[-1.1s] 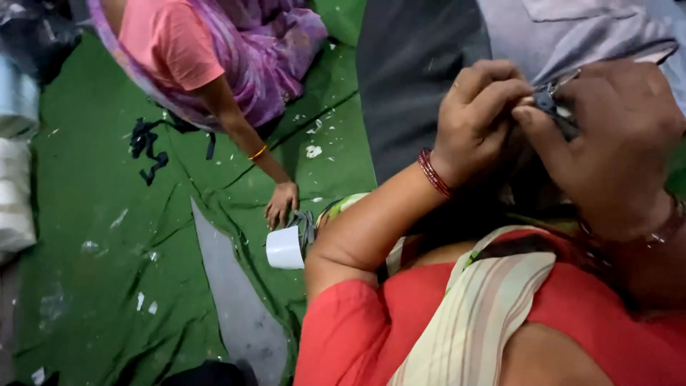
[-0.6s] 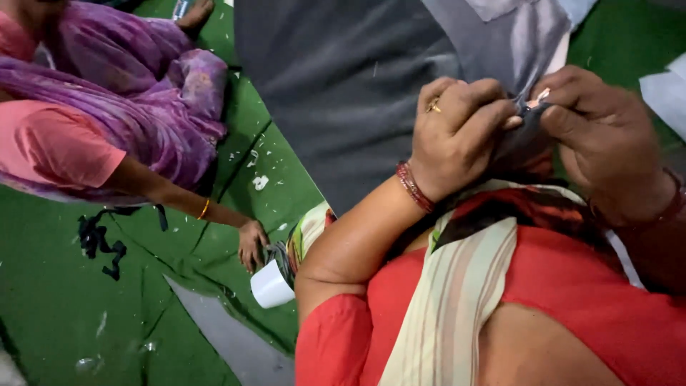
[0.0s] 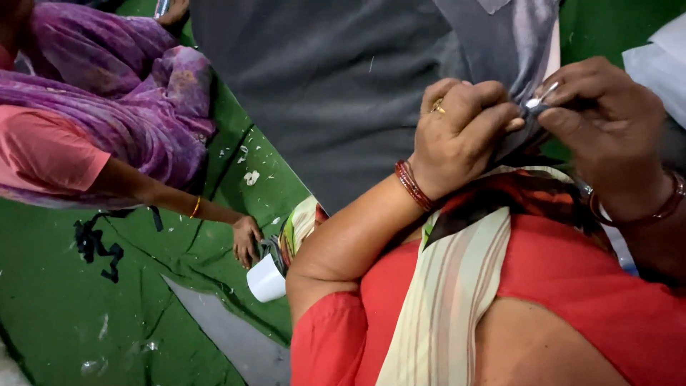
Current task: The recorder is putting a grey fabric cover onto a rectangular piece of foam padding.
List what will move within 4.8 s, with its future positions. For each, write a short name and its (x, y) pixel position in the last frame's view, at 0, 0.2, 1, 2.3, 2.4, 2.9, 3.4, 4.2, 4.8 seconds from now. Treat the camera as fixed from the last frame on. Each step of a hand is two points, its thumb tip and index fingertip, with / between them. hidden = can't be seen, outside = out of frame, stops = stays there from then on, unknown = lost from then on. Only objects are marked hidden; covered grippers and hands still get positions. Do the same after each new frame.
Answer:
foam padding in grey fabric cover: (375, 75) (374, 77) (386, 80) (341, 52) (329, 58) (302, 106) (308, 125) (299, 134) (303, 123)
small metal zipper slider: (535, 102) (539, 105) (542, 119) hidden hidden hidden hidden hidden hidden
left hand: (519, 123)/(516, 109) (525, 126)/(522, 109) (515, 139)/(518, 123) (398, 83)/(369, 62) (371, 93)/(346, 80) (336, 144)/(306, 140) (293, 179)/(282, 173) (292, 163)/(289, 156) (304, 168)/(293, 158)
right hand: (546, 113)/(555, 101) (539, 115)/(553, 96) (556, 125)/(549, 113) unknown

